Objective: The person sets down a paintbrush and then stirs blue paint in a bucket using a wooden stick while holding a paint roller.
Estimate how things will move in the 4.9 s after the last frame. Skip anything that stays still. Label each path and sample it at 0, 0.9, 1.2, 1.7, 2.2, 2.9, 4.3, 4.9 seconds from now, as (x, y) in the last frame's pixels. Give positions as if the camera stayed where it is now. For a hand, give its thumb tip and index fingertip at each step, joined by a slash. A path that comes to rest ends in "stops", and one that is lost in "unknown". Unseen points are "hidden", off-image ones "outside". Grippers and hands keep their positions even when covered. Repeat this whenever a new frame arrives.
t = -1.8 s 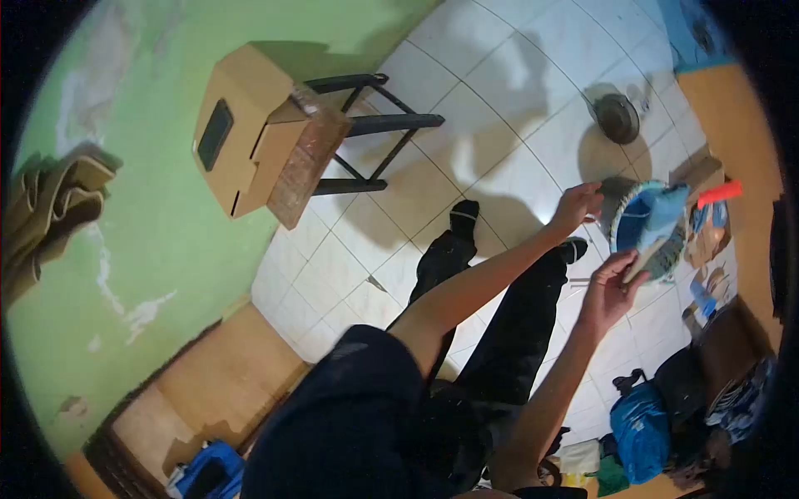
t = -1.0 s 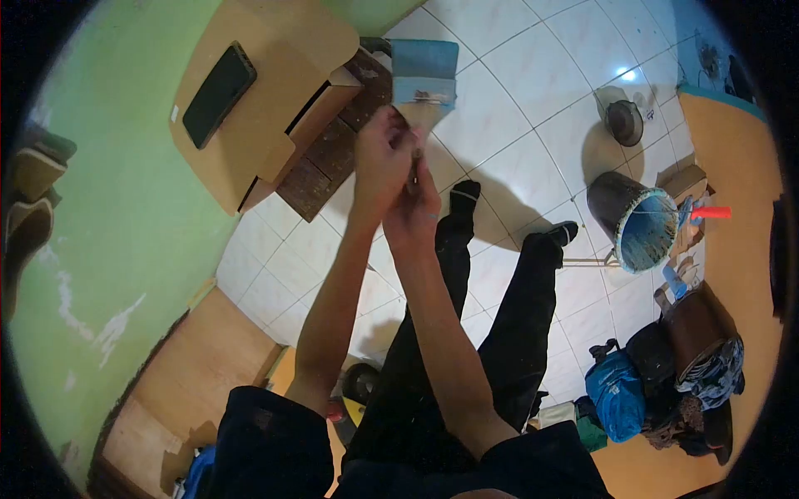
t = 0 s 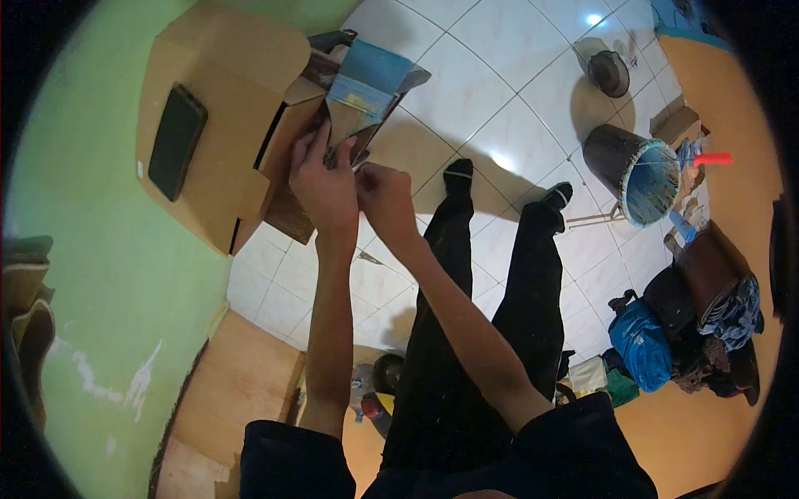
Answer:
dark translucent water jug: (608, 72) (608, 72) (608, 72) (608, 72) (603, 75) (576, 71) (644, 116) (644, 116)
long wooden stirring stick: (599, 218) (599, 218) (599, 218) (599, 218) (599, 218) (597, 217) (649, 207) (647, 204)
right hand: (352, 183)/(357, 185) (597, 252)/(590, 252) (640, 238)/(638, 235) (690, 168)/(691, 164) (662, 184)/(666, 178) (592, 217)/(592, 227) (664, 242)/(667, 232) (656, 236)/(657, 229)

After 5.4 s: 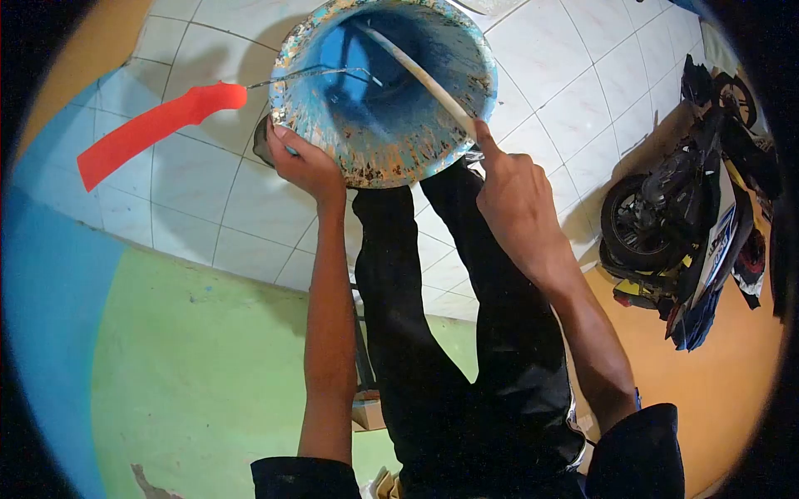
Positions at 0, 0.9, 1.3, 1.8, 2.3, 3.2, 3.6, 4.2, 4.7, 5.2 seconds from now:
dark translucent water jug: (262, 142) (262, 142) (262, 142) (262, 142) (262, 142) (262, 142) (262, 142) (285, 137) (283, 172) (282, 244)
long wooden stirring stick: (439, 92) (393, 131) (404, 135) (444, 108) (427, 92) (417, 108) (424, 123) (413, 115) (444, 132) (488, 180)
paint roller with orange-red handle: (212, 99) (212, 99) (212, 99) (212, 99) (212, 99) (222, 153) (223, 160) (216, 138) stops
left hand: (282, 129)/(279, 116) (280, 131)/(279, 112) (278, 133)/(289, 121) (281, 139)/(281, 122) (275, 138)/(273, 120) (274, 138)/(270, 114) (270, 139)/(266, 120) (285, 154)/(281, 155) (281, 194)/(269, 187) (285, 273)/(265, 260)
right hand: (496, 171)/(489, 128) (433, 190)/(433, 150) (438, 185)/(438, 161) (485, 142)/(484, 129) (490, 147)/(468, 108) (488, 160)/(464, 119) (495, 161)/(473, 125) (507, 173)/(492, 135) (539, 214)/(530, 173) (558, 255)/(553, 215)

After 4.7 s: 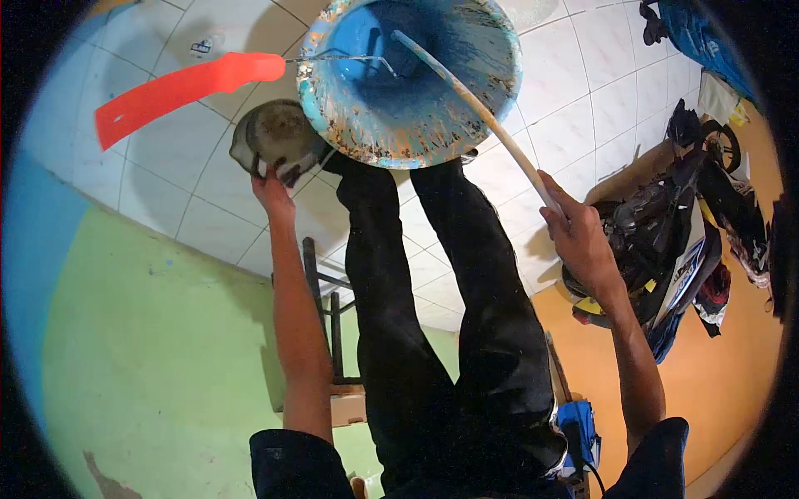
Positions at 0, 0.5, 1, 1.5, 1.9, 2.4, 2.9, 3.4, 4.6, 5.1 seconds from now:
dark translucent water jug: (278, 140) (294, 221) (392, 254) (420, 260) (329, 237) (281, 133) (257, 110) stops
long wooden stirring stick: (487, 117) (507, 155) (518, 161) (520, 164) (509, 113) (478, 68) (439, 60) (415, 52) (449, 44) (443, 50)
paint roller with orange-red handle: (247, 69) (247, 69) (247, 69) (247, 69) (247, 69) (247, 69) (247, 69) (247, 69) (316, 210) (270, 101)
left hand: (270, 163)/(258, 155) (276, 241)/(253, 225) (300, 242)/(275, 222) (292, 239)/(262, 223) (300, 223)/(288, 206) (282, 147)/(285, 137) (284, 139)/(304, 134) (288, 87)/(267, 76) (319, 155)/(324, 180) (324, 55)/(277, 36)
right hand: (548, 212)/(544, 174) (559, 253)/(559, 217) (566, 255)/(564, 221) (564, 255)/(562, 222) (548, 181)/(544, 146) (537, 125)/(522, 88) (486, 107)/(466, 73) (424, 71)/(429, 60) (460, 71)/(457, 70) (441, 76)/(441, 74)

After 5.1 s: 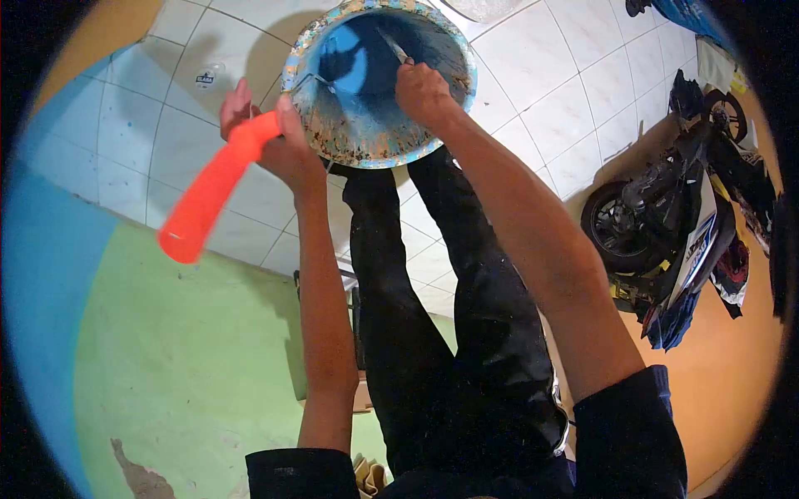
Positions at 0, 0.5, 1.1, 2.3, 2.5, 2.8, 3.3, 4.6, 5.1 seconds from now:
long wooden stirring stick: (404, 59) (408, 51) (407, 67) (406, 63) (408, 63) (417, 72) (427, 66) (454, 145) (440, 144)
paint roller with orange-red handle: (253, 135) (250, 154) (264, 145) (268, 136) (272, 137) (278, 138) (285, 136) (290, 142) (281, 142)
left hand: (286, 95)/(250, 88) (303, 71)/(290, 59) (308, 66)/(297, 56) (307, 70)/(294, 61) stops
right hand: (405, 83)/(407, 80) (424, 79)/(417, 68) (411, 95)/(414, 87) (411, 93)/(410, 76) (414, 96)/(414, 76) (418, 95)/(424, 85) (433, 84)/(438, 81) (402, 86)/(399, 79) (407, 100)/(411, 93)

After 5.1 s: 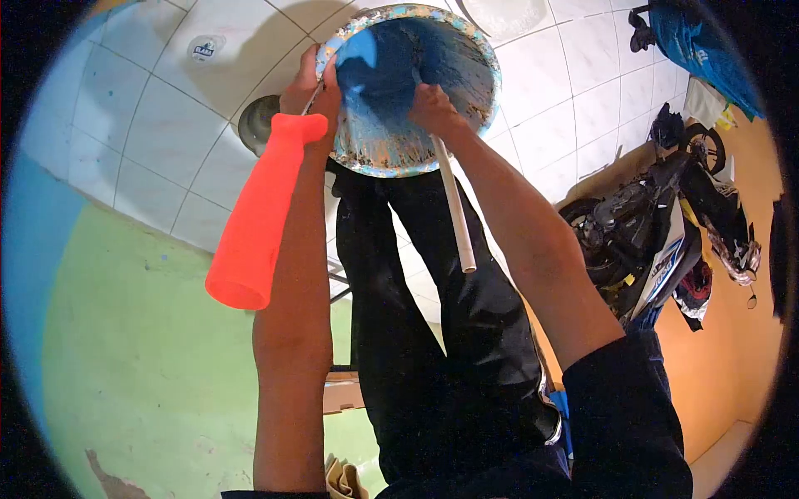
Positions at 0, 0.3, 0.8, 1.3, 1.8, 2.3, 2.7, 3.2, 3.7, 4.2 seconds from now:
long wooden stirring stick: (442, 155) (426, 165) (419, 175) (415, 178) (420, 178) (427, 172) (431, 169) (439, 163) stops
paint roller with orange-red handle: (292, 135) (281, 135) (272, 136) (266, 143) (265, 147) (264, 150) (264, 153) (265, 155) (263, 158) (271, 158)
right hand: (416, 106)/(420, 100) (410, 118)/(413, 115) (399, 121)/(409, 117) (394, 120)/(399, 127) (387, 128)/(389, 132) (392, 121)/(393, 128) (396, 131)/(399, 136) (412, 114)/(399, 114) (404, 111)/(391, 105) (401, 101)/(405, 97)

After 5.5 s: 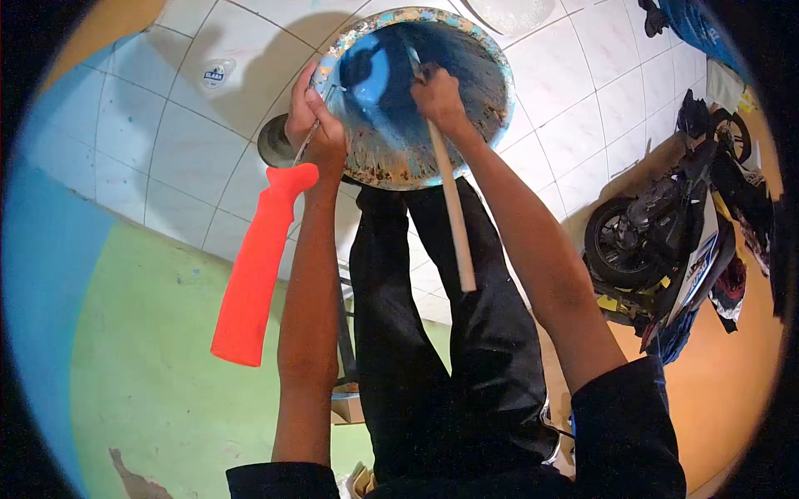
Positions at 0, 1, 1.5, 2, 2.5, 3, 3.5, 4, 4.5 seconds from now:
long wooden stirring stick: (442, 156) (391, 72) (413, 57) (430, 152) (364, 149) (388, 156) (388, 163) (428, 176) (431, 154)
paint roller with orange-red handle: (285, 188) (289, 170) (292, 163) (297, 167) (281, 168) (275, 162) (272, 157) (284, 202) (279, 247)
left hand: (311, 88)/(314, 66) (314, 81)/(312, 63) (320, 74)/(316, 58) (316, 80)/(314, 59) (320, 76)/(319, 54) (323, 77)/(322, 54) (322, 77)/(320, 54) (324, 108)/(297, 76) (335, 95)/(302, 63)
right hand: (415, 83)/(419, 79) (398, 97)/(398, 93) (419, 84)/(415, 74) (418, 84)/(420, 92) (371, 68)/(370, 69) (375, 86)/(378, 91) (357, 112)/(365, 101) (391, 116)/(392, 109) (418, 148)/(424, 126)

